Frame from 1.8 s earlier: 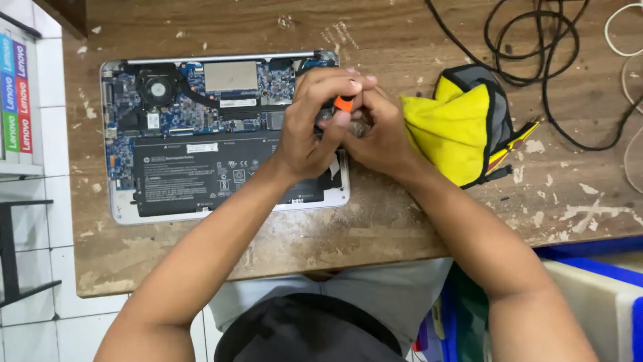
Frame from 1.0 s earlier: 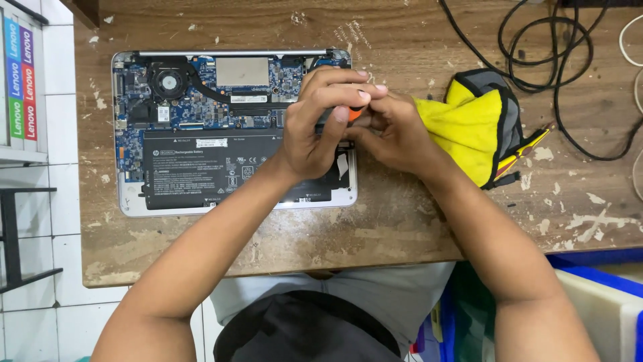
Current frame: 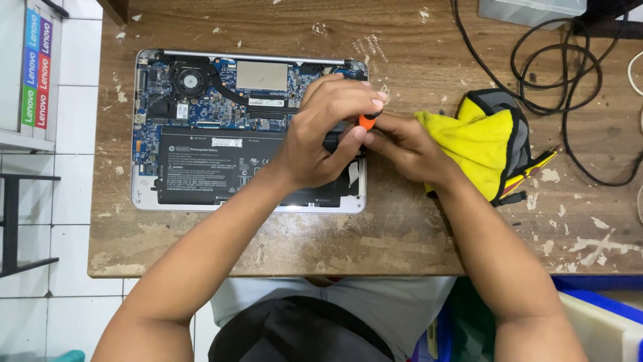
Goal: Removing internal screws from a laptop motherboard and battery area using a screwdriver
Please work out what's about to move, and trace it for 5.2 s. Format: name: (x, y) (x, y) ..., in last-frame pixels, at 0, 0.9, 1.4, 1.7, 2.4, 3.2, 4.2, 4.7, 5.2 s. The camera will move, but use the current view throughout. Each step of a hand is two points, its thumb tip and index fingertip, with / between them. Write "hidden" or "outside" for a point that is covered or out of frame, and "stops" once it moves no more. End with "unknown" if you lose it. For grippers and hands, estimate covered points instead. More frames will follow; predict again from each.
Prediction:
orange and black screwdriver: (366, 122) (365, 125) (365, 128) (367, 124) (368, 132) (367, 131) (368, 133) (369, 128) (367, 136)
left hand: (362, 126)/(376, 109) (379, 135)/(376, 108) (379, 138)/(375, 112) (369, 131)/(380, 109) (382, 141)/(381, 117) (372, 137)/(383, 116) (380, 154)/(387, 117) (372, 135)/(384, 111) (371, 141)/(380, 121)
right hand: (363, 137)/(360, 141) (357, 140)/(362, 127) (353, 145)/(359, 133) (359, 144)/(344, 134) (358, 145)/(370, 136) (361, 150)/(357, 139) (362, 151)/(356, 125) (357, 150)/(354, 138) (358, 146)/(354, 133)

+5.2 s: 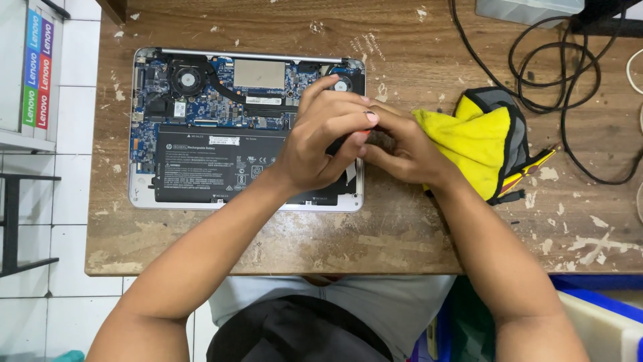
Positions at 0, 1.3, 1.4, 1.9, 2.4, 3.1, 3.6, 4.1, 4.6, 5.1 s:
orange and black screwdriver: (364, 134) (365, 135) (366, 130) (369, 139) (368, 146) (362, 155) (364, 149) (365, 143) stops
left hand: (367, 139)/(376, 119) (384, 151)/(383, 121) (372, 142)/(386, 115) (377, 150)/(384, 122) (368, 155)/(386, 128) (383, 165)/(379, 138) (383, 155)/(380, 131) (375, 157)/(385, 127) (372, 160)/(385, 129) (369, 161)/(384, 126)
right hand: (355, 145)/(351, 131) (352, 141)/(360, 133) (362, 137)/(358, 130) (360, 152)/(367, 136) (353, 154)/(356, 138) (358, 166)/(357, 157) (359, 164)/(372, 151) (362, 155)/(365, 140) (361, 157)/(355, 130) (358, 161)/(354, 131)

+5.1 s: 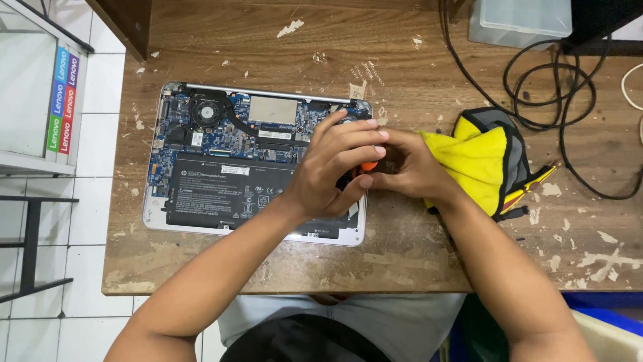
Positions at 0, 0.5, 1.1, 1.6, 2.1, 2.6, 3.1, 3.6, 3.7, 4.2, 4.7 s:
left hand: (373, 183)/(387, 151) (372, 168)/(387, 156) (378, 172)/(380, 156) (370, 171)/(380, 156) (365, 173)/(380, 158) (366, 179)/(378, 158) (368, 177)/(378, 158) (372, 175)/(381, 149) (366, 167)/(379, 150) (361, 174)/(380, 151) (384, 186)/(382, 152)
right hand: (364, 182)/(359, 154) (359, 186)/(363, 168) (358, 182)/(356, 169) stops

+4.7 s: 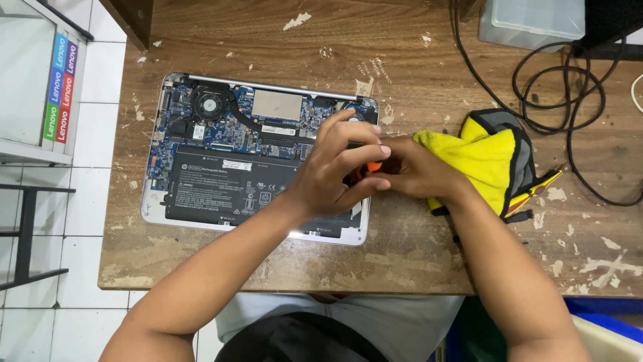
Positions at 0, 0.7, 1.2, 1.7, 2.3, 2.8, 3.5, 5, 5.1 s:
orange and black screwdriver: (372, 167) (376, 165) (379, 157) (381, 154) (382, 154) (383, 156) (381, 155) stops
left hand: (391, 186)/(390, 151) (379, 183)/(396, 149) (384, 174)/(398, 139) (383, 173)/(397, 138) (381, 176)/(398, 137) (382, 177)/(399, 139) (378, 175)/(396, 139) stops
right hand: (370, 182)/(362, 171) (365, 184)/(355, 156) (371, 177)/(360, 155) (362, 167)/(366, 147) (372, 164)/(372, 152) (371, 166)/(376, 142) (366, 166)/(377, 151) (369, 172)/(369, 155) (371, 170)/(369, 159)

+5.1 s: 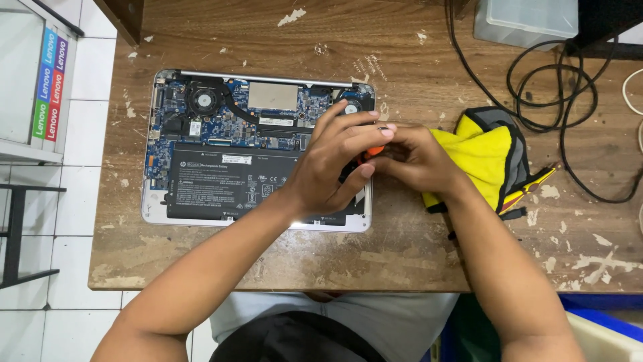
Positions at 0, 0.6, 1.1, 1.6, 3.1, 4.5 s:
right hand: (367, 167)/(365, 156) (374, 162)/(363, 150) (374, 159)/(359, 143) (378, 156)/(365, 150) (363, 168)/(360, 146) (371, 167)/(357, 160)

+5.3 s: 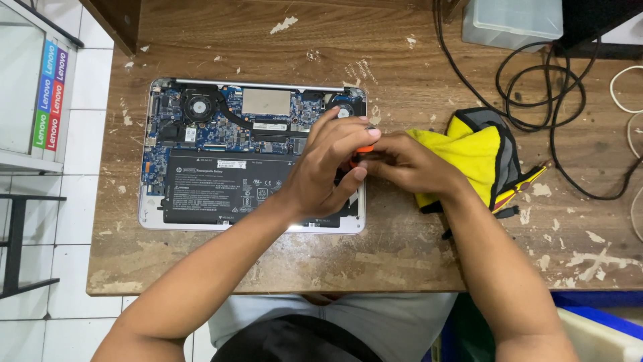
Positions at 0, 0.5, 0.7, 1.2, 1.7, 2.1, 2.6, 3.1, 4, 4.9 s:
left hand: (363, 173)/(377, 133) (361, 168)/(375, 142) (364, 160)/(379, 142) (361, 162)/(376, 140) (371, 165)/(372, 141) (359, 156)/(371, 133) (366, 165)/(374, 135) (365, 168)/(377, 134) (365, 171)/(379, 134) (364, 157)/(364, 129)
right hand: (361, 168)/(345, 159) (360, 171)/(347, 164) (353, 172)/(351, 161) (361, 167)/(349, 162) (354, 169)/(362, 158) (355, 162)/(348, 158) (361, 162)/(346, 162) (362, 159)/(350, 154) (353, 165)/(363, 149) (354, 165)/(352, 148)

